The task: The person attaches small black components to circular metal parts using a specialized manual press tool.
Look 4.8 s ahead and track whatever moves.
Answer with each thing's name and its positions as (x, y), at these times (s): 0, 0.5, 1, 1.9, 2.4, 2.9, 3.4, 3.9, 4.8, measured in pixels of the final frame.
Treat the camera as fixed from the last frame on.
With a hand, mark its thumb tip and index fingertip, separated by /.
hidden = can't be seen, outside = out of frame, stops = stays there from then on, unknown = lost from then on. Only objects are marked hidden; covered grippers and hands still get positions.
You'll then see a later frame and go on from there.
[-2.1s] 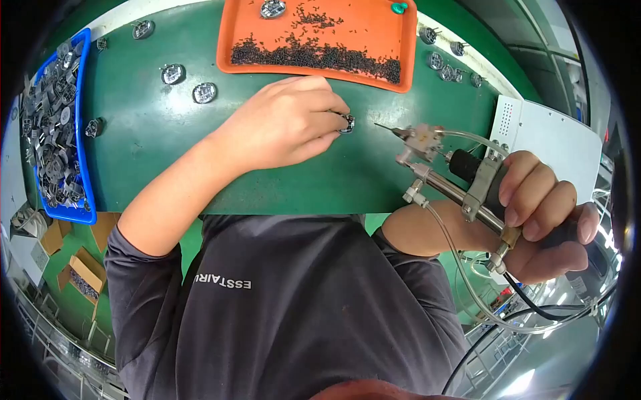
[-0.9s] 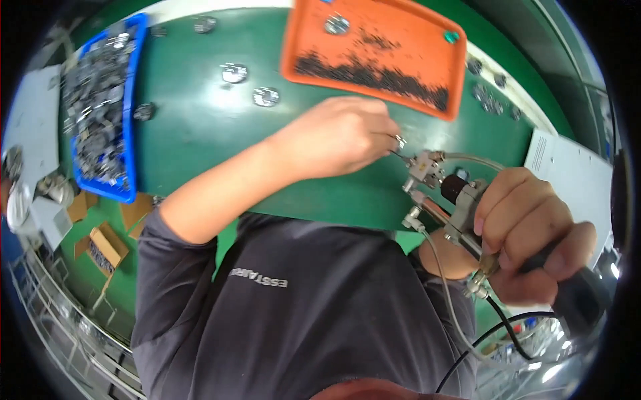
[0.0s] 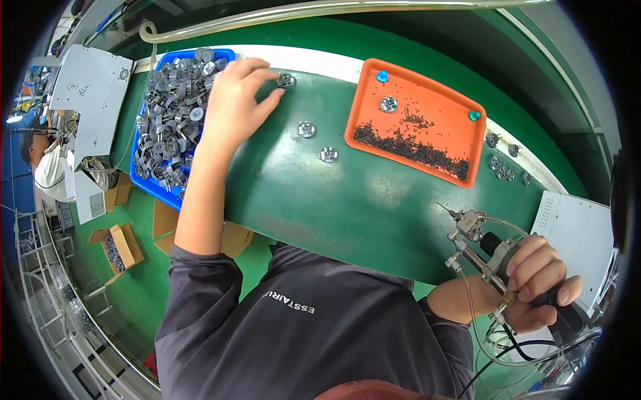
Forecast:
pneumatic screwdriver press tool: (501, 258) (505, 258) (489, 247) (514, 265) (494, 253) (475, 247) (458, 246) (506, 272) (497, 259)
round metal part: (304, 126) (241, 96) stops
round metal part: (286, 80) (417, 200) (421, 206) (420, 204) (423, 204) (425, 204) (427, 204) (297, 90) (259, 84)
left hand: (277, 90)/(272, 79) (405, 207)/(407, 202) (412, 215)/(415, 206) (406, 210)/(416, 204) (410, 210)/(419, 201) unknown
right hand: (543, 327)/(562, 294) (553, 341)/(570, 295) (538, 331)/(553, 287) (563, 342)/(579, 299) (551, 332)/(559, 289) (526, 338)/(537, 288) (516, 290)/(521, 263) (549, 338)/(564, 305) (537, 329)/(554, 294)

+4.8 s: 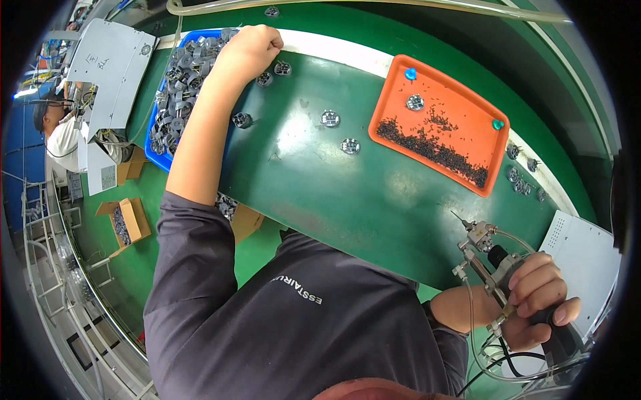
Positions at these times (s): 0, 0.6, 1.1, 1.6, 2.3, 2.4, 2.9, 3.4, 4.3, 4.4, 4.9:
pneumatic screwdriver press tool: (506, 272) (510, 273) (511, 271) (515, 280) (504, 257) (502, 254) (495, 244) (515, 275) (498, 270) (514, 283) (526, 270)
small two-pin plug insert: (274, 44) (291, 144) (287, 138) stops
round metal part: (330, 118) (330, 118) (330, 118) (366, 140) (439, 208) (439, 207) (440, 206) (438, 205) (447, 224) (444, 209) (444, 209)
dark round metal part: (241, 120) (258, 131) (273, 141) (270, 141) stops
left hand: (278, 45)/(277, 42) (277, 144)/(275, 113) (280, 145)/(283, 124) (355, 150)/(361, 140) (428, 214)/(432, 208) (427, 213)/(431, 207) (429, 213)/(435, 206) (424, 210)/(434, 203) (434, 225)/(442, 216) (439, 198)/(448, 189) (365, 24)/(372, 6)
right hand: (534, 346)/(555, 315) (529, 358)/(558, 322) (532, 355)/(561, 317) (533, 364)/(561, 327) (539, 348)/(559, 304) (539, 344)/(559, 300) (548, 317)/(552, 282) (552, 365)/(571, 323) (529, 370)/(554, 327) (535, 372)/(559, 336) (545, 352)/(567, 319)

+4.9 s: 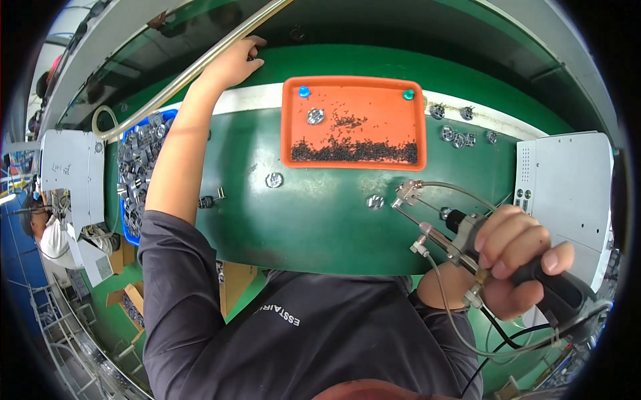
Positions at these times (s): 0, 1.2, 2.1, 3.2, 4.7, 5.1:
pneumatic screwdriver press tool: (466, 233) (448, 250) (425, 244) (391, 253) (443, 236) (430, 229)
round metal part: (375, 202) (375, 202) (378, 206) (381, 210) (223, 137) (223, 137)
round metal part: (251, 55) hidden hidden hidden (379, 201) (379, 202)
left hand: (261, 62)/(262, 41) (352, 217)/(363, 201) (364, 214)/(369, 204) (368, 218)/(363, 217) (366, 215)/(372, 200) (361, 215)/(368, 202)
right hand: (532, 313)/(548, 265) (513, 344)/(528, 290) (483, 348)/(498, 294) (423, 317)/(463, 272) (517, 320)/(522, 268) (507, 323)/(509, 273)

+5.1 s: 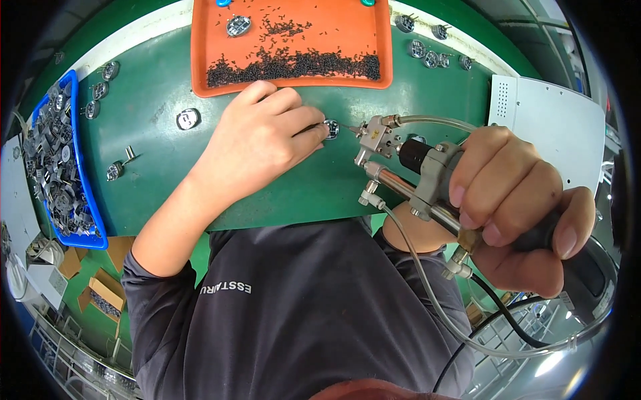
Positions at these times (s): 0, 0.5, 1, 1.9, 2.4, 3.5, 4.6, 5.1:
pneumatic screwdriver press tool: (433, 175) (430, 178) (423, 181) (397, 176) (475, 187) (402, 192) (482, 196) (461, 192)
round metal part: (330, 129) (330, 130) (333, 130) (332, 132) (332, 130) (326, 129) (117, 76) (117, 76)
round metal part: hidden hidden hidden hidden hidden hidden (249, 134) (338, 135)
left hand: (307, 147)/(315, 130) (309, 143)/(315, 129) (311, 144)/(319, 131) (310, 143)/(320, 131) (307, 144)/(317, 133) (308, 141)/(312, 129) (234, 158)/(230, 147) (324, 149)/(325, 140)
right hand: (538, 314)/(562, 266) (530, 334)/(559, 286) (505, 360)/(532, 306) (537, 279)/(526, 208) (578, 288)/(594, 244) (503, 343)/(537, 277) (554, 298)/(578, 258) (545, 308)/(572, 260)

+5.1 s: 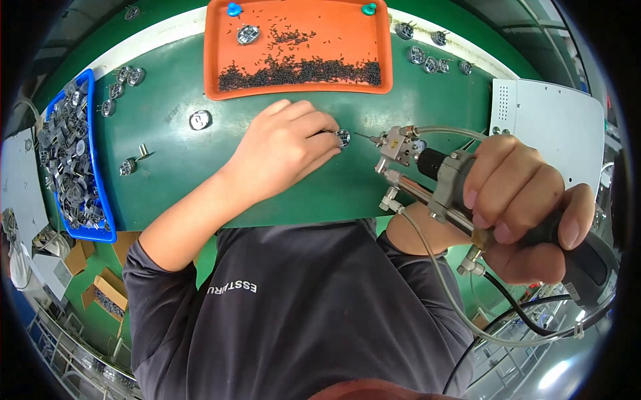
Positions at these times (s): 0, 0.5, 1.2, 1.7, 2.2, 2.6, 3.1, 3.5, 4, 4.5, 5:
pneumatic screwdriver press tool: (451, 181) (428, 170) (405, 165) (470, 190) (438, 182) (433, 208) (473, 178) (474, 181) (442, 200) (437, 205) (414, 187)
round metal part: (342, 138) (342, 134) (342, 134) (338, 134) (339, 133) (353, 157) (339, 130) (341, 134) stops
left hand: (329, 152)/(329, 143) (331, 148)/(333, 140) (331, 149)/(335, 138) (329, 149)/(331, 138) (328, 148)/(334, 133) (340, 165)/(349, 154) (318, 142)/(324, 125) (325, 147)/(331, 136) (329, 154)/(333, 139) (330, 155)/(332, 144) (323, 149)/(328, 137)
right hand: (544, 298)/(568, 242) (527, 303)/(547, 232) (518, 273)/(533, 206) (569, 296)/(588, 249) (549, 301)/(564, 238) (519, 338)/(552, 283) (558, 294)/(587, 238) (564, 295)/(583, 241) (526, 325)/(555, 270) (501, 344)/(529, 300) (472, 351)/(495, 286)

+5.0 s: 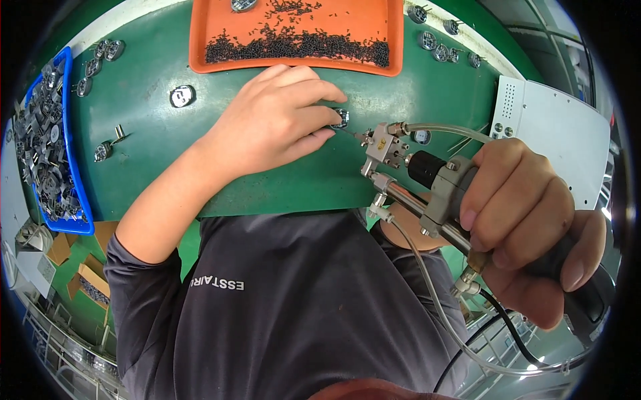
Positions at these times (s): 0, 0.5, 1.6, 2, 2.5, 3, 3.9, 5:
pneumatic screwdriver press tool: (447, 193) (443, 192) (515, 210) (514, 213) (496, 197) (498, 210) (489, 189) (445, 152)
round metal part: (340, 118) (343, 119) hidden hidden (128, 45) stops
round metal part: hidden hidden outside outside (327, 102) (330, 106) (334, 113) (338, 110)
left hand: (321, 132)/(328, 119) (327, 133)/(333, 121) (153, 13)/(148, 5) outside (315, 127)/(320, 110) (342, 132)/(354, 113) (321, 128)/(320, 116) (325, 126)/(327, 114)
right hand: (490, 371)/(532, 317) (522, 357)/(556, 298) (555, 299)/(573, 268) (556, 303)/(586, 266) (561, 312)/(589, 272) (555, 327)/(577, 293) (568, 305)/(598, 259) (575, 202)/(568, 167)

